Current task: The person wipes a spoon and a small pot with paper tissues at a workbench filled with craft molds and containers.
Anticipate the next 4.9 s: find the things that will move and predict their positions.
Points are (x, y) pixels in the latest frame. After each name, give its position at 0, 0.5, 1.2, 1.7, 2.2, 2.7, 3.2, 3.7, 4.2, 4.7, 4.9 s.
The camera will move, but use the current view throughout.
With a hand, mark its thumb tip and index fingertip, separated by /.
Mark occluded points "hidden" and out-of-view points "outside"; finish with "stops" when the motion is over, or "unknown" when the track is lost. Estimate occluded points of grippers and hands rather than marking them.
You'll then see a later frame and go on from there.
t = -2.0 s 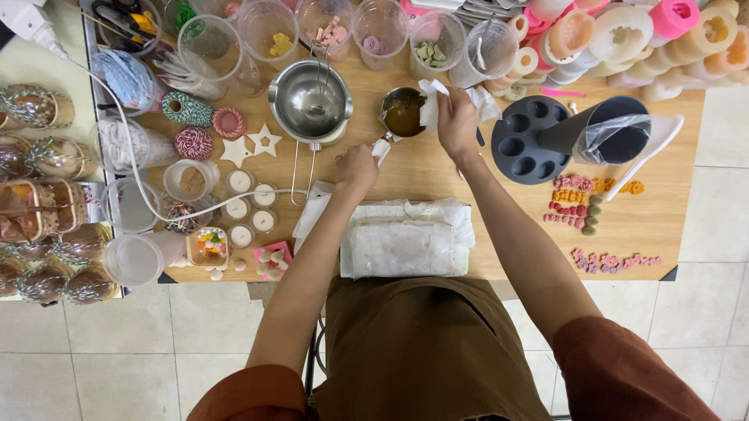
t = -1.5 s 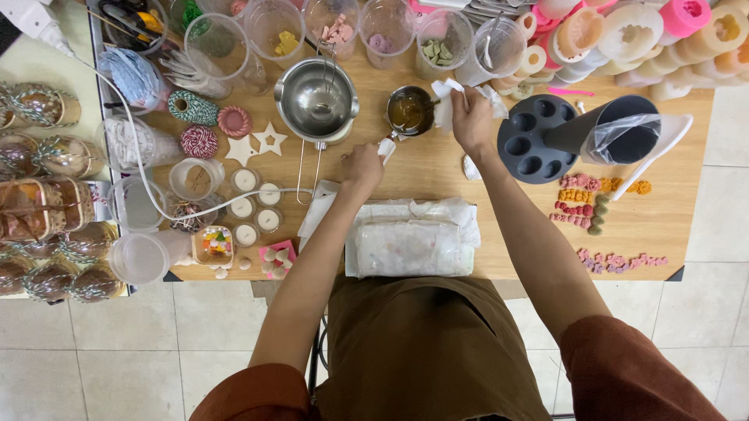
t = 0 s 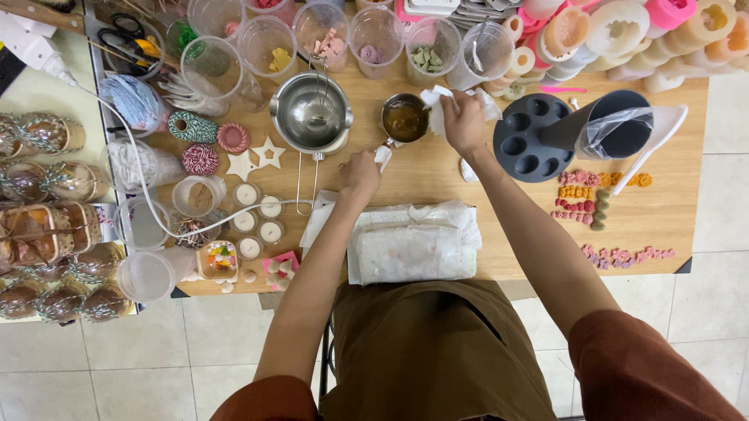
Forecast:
white paper tissue: (383, 156) (383, 156) (383, 155) (384, 155) (352, 177) (280, 171) (308, 170) (316, 164) (298, 163) (315, 164) (316, 159)
white paper tissue: (434, 106) (427, 114) (434, 111) (435, 114) (435, 123) (432, 130) (432, 132) (436, 132) stops
small gold spoon: (413, 113) (407, 119) (415, 117) (414, 115) (420, 123) (415, 127) (416, 130) (420, 130) (417, 126) stops
left hand: (379, 165)/(374, 162) (379, 166)/(375, 162) (378, 166)/(373, 164) (380, 166)/(373, 166) (346, 187)/(342, 185) (276, 175)/(274, 176) (297, 164)/(285, 157) (316, 178)/(295, 156) (295, 168)/(287, 161) (313, 160)/(299, 158) (313, 159)/(310, 156)
right hand: (440, 96)/(444, 105) (435, 102)/(442, 112) (440, 103)/(444, 112) (443, 108)/(448, 121) (441, 115)/(444, 128) (438, 119)/(445, 133) (438, 122)/(447, 136) (442, 123)/(450, 134) (444, 123)/(452, 124) stops

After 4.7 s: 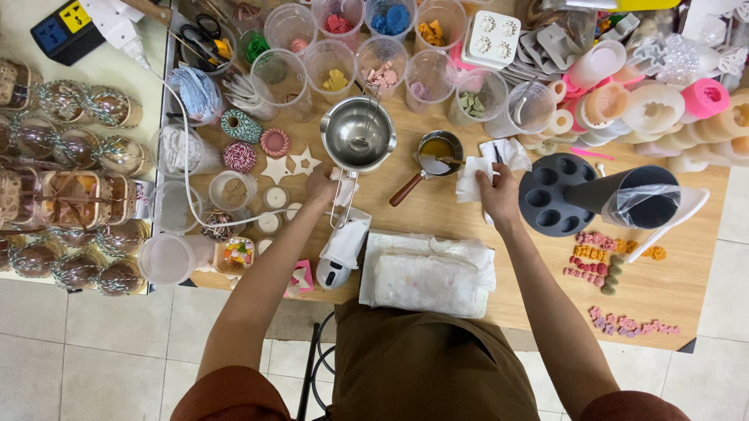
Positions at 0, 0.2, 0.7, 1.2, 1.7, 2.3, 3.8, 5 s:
white paper tissue: (344, 184) (346, 179) (357, 179) (351, 179) (353, 178) (315, 184) (505, 333) (431, 295)
white paper tissue: (470, 179) (471, 179) (467, 179) (467, 180) (466, 182) (476, 190) (553, 348) (521, 275)
left hand: (343, 180)/(330, 175) (343, 178)/(340, 175) (351, 172)/(353, 174) (349, 173)/(354, 176) (351, 171)/(357, 174) (310, 183)/(314, 181) (501, 336)/(500, 320) (429, 300)/(429, 284)
right hand: (479, 172)/(488, 166) (479, 173)/(488, 167) (476, 172)/(481, 168) (475, 173)/(477, 170) (472, 175)/(476, 173) (483, 183)/(492, 178) (563, 342)/(549, 334) (533, 274)/(528, 269)

